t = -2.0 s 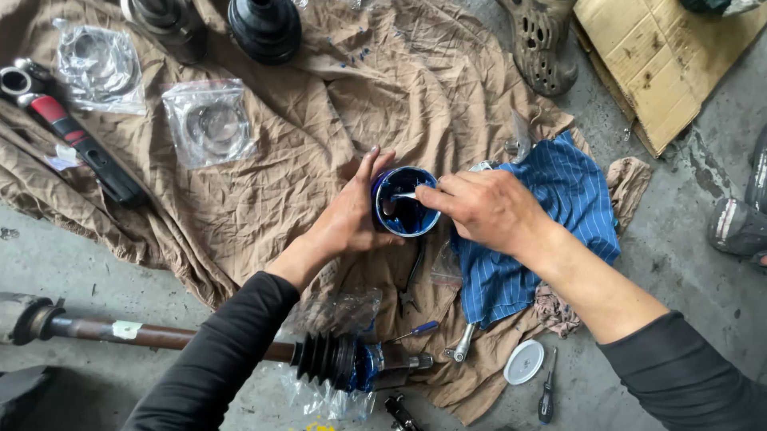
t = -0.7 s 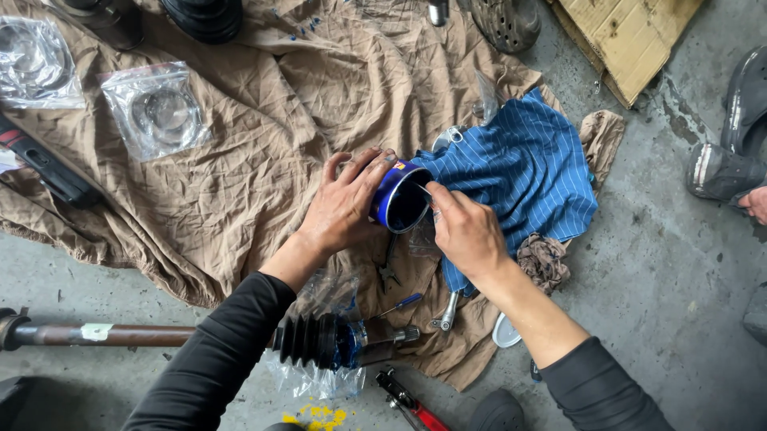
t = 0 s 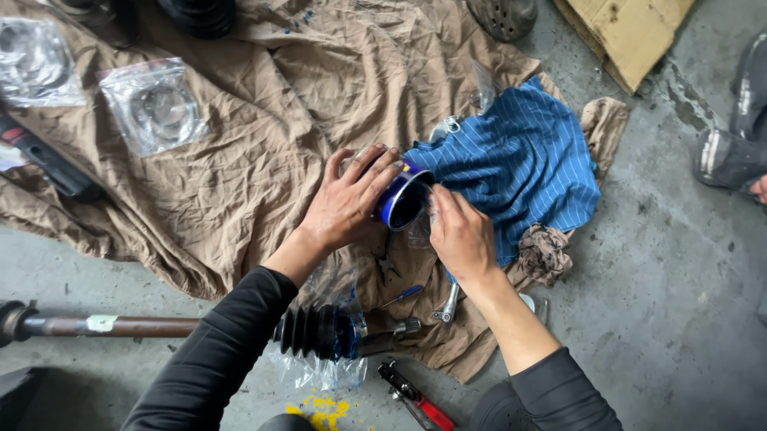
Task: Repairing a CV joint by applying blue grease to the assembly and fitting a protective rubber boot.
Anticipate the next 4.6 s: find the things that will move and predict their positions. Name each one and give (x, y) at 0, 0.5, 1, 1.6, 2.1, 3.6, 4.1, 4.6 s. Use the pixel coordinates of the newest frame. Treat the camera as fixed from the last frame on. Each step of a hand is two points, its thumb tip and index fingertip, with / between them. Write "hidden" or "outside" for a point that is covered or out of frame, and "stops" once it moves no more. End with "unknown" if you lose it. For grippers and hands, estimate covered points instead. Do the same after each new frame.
blue grease can: (401, 195) (403, 193) (404, 192) (406, 197) (403, 192) (359, 193) stops
orange and white card: (428, 192) (418, 209) (421, 217) (417, 226) (405, 230) (394, 319) (359, 320) (354, 335)
CV axle with black rubber boots: (102, 324) (102, 324) (102, 324) (102, 324) (102, 324) (119, 341) (111, 345) (109, 341)
left hand: (382, 223)/(399, 163) (380, 226)/(398, 163) (381, 218)/(390, 165) (378, 214)/(391, 172) (379, 217)/(388, 175) (327, 343)/(316, 286) (310, 334)/(312, 289) (319, 328)/(313, 287)
right hand: (434, 200)/(436, 187) (429, 217)/(420, 200) (421, 216)/(416, 226) (427, 222)/(438, 197) (415, 223)/(419, 206) (405, 331)/(403, 302) (360, 346)/(371, 318) (342, 364)/(356, 328)

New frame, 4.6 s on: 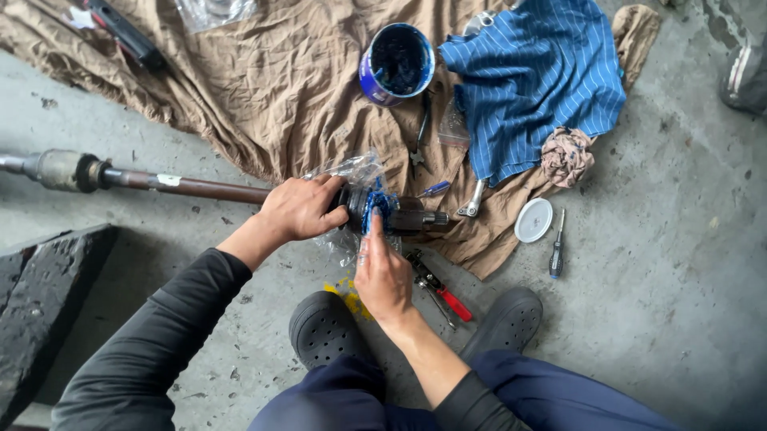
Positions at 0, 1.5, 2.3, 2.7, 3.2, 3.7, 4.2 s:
orange and white card: (375, 218) (356, 238) (376, 251) (396, 235) (370, 209) (358, 189) (423, 191)
CV axle with black rubber boots: (168, 182) (155, 177) (148, 177) (152, 172) (156, 176) (110, 163) (159, 187)
left hand: (344, 211)/(340, 179) (337, 207)/(330, 184) (333, 208)/(333, 179) (333, 205)/(333, 179) (335, 206)/(334, 180) (309, 180)/(307, 152) (330, 204)/(326, 161)
right hand: (363, 244)/(378, 211) (358, 258)/(360, 228) (381, 251)/(367, 229) (400, 239)/(400, 212) (360, 241)/(372, 204) (366, 197)/(368, 158) (428, 200)/(448, 142)

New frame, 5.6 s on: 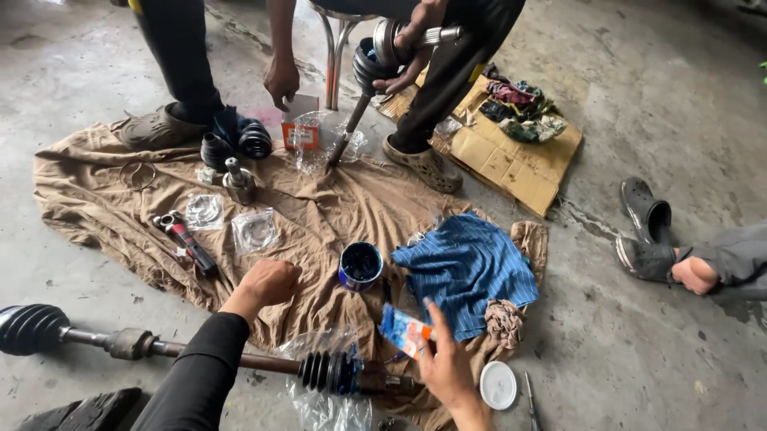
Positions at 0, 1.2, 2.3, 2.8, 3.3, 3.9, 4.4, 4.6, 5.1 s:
orange and white card: (406, 332) (344, 311) (299, 322) (277, 295) (294, 292) (277, 296) (319, 280) (323, 288) (323, 294)
CV axle with black rubber boots: (182, 352) (192, 320) (195, 314) (191, 312) (190, 310) (196, 302) (195, 298) (198, 295) (205, 286)
left hand: (295, 281)/(286, 282) (306, 352)/(311, 313) (329, 345)/(336, 323) stops
right hand: (421, 334)/(435, 299) (373, 331)/(375, 302) (353, 323)/(356, 307) (347, 318)/(341, 298) (377, 323)/(372, 295) (333, 353)/(329, 329) (390, 315)/(396, 291) (386, 330)/(392, 303) (379, 343)/(374, 315)

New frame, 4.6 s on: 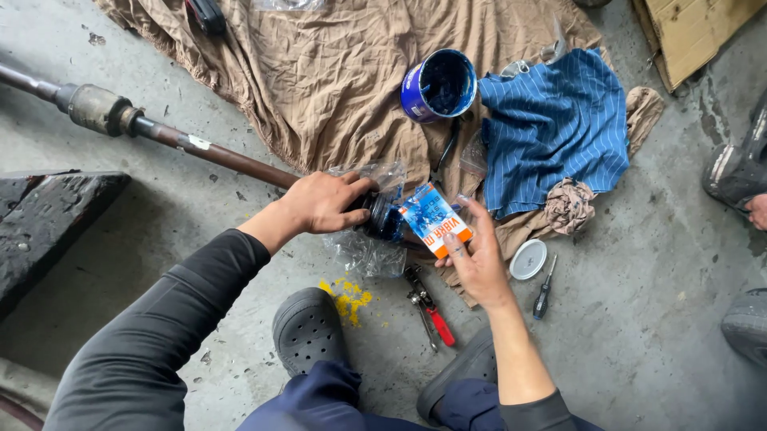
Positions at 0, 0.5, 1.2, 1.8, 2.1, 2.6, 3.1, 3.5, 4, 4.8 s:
orange and white card: (435, 220) (422, 235) (406, 241) (445, 210) (469, 185) (489, 180) stops
CV axle with black rubber boots: (199, 144) (200, 143) (195, 146) (191, 142) (198, 150) (201, 127) stops
small crumpled beige rag: (569, 206) (569, 206) (569, 206) (569, 206) (569, 206) (570, 208) (611, 178) (519, 112) (615, 123) (518, 160)
left hand: (366, 216)/(372, 185) (364, 215)/(371, 185) (361, 220)/(368, 189) (356, 220)/(365, 188) (355, 223)/(364, 188) (351, 227)/(356, 178) (633, 168)/(623, 112) (537, 70)/(542, 88) (566, 124)/(555, 109) (490, 92)/(504, 94)
right hand: (447, 236)/(462, 199) (432, 247)/(434, 207) (437, 237)/(413, 232) (482, 214)/(448, 201) (489, 198)/(476, 177) (555, 218)/(597, 191) (623, 191)/(613, 160) (538, 201)/(525, 164) (595, 145)/(589, 129) (535, 145)/(490, 110)

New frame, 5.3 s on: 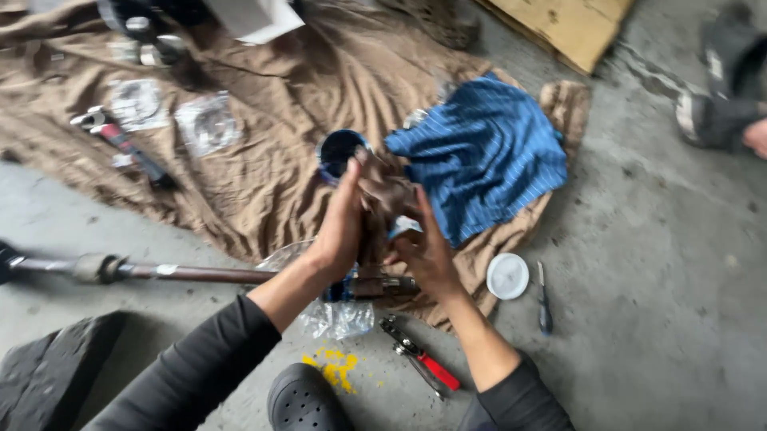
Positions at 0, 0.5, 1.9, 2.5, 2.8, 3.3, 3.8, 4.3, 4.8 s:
CV axle with black rubber boots: (167, 271) (167, 271) (167, 271) (167, 271) (167, 271) (167, 271) (167, 271) (167, 271) (154, 280)
small crumpled beige rag: (383, 198) (580, 215) (588, 226) (588, 226) (588, 226) (588, 226) (588, 226) (588, 226) hidden
blue striped cloth: (482, 153) (482, 153) (521, 184) (483, 197) (460, 200) (508, 185) (511, 201) (473, 212) (473, 212)
left hand: (365, 175)/(404, 177) (415, 211)/(415, 197) (419, 201)/(417, 180) (506, 206)/(517, 192) (468, 199)/(485, 198) (523, 178)/(510, 165) (499, 191)/(479, 167) (288, 301)/(298, 304) (295, 292)/(296, 302)
right hand: (403, 241)/(422, 194) (576, 218)/(613, 189) (641, 183)/(639, 185) (619, 195)/(612, 150) (518, 222)/(484, 208) (553, 182)/(571, 158) (583, 223)/(609, 177) (392, 325)/(383, 291) (378, 327)/(384, 301)

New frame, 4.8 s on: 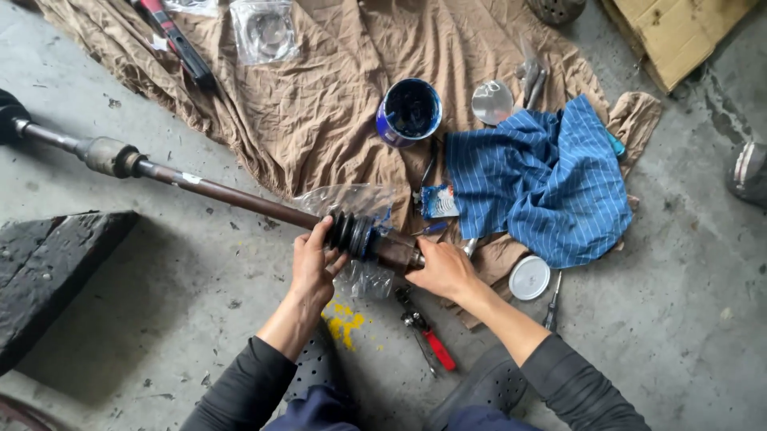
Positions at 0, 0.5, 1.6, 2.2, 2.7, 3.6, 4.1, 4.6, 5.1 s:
CV axle with black rubber boots: (191, 181) (117, 170) (119, 158) (508, 151) (478, 187) (483, 183) (502, 170) (507, 168) (358, 160)
left hand: (327, 220)/(322, 230) (331, 227)/(324, 216) (329, 233)/(323, 219) (321, 230)/(328, 235) (308, 228)/(332, 227) (336, 239)/(349, 242) (333, 248)/(349, 240) (330, 247)/(339, 238) (332, 250)/(353, 239)
right hand: (410, 273)/(418, 248) (437, 282)/(435, 268) (425, 285)/(418, 268) (428, 290)/(427, 277) (430, 299)/(428, 285) (425, 305)/(424, 297) (423, 306)/(425, 293) (429, 303)/(430, 287) (392, 302)/(414, 248)

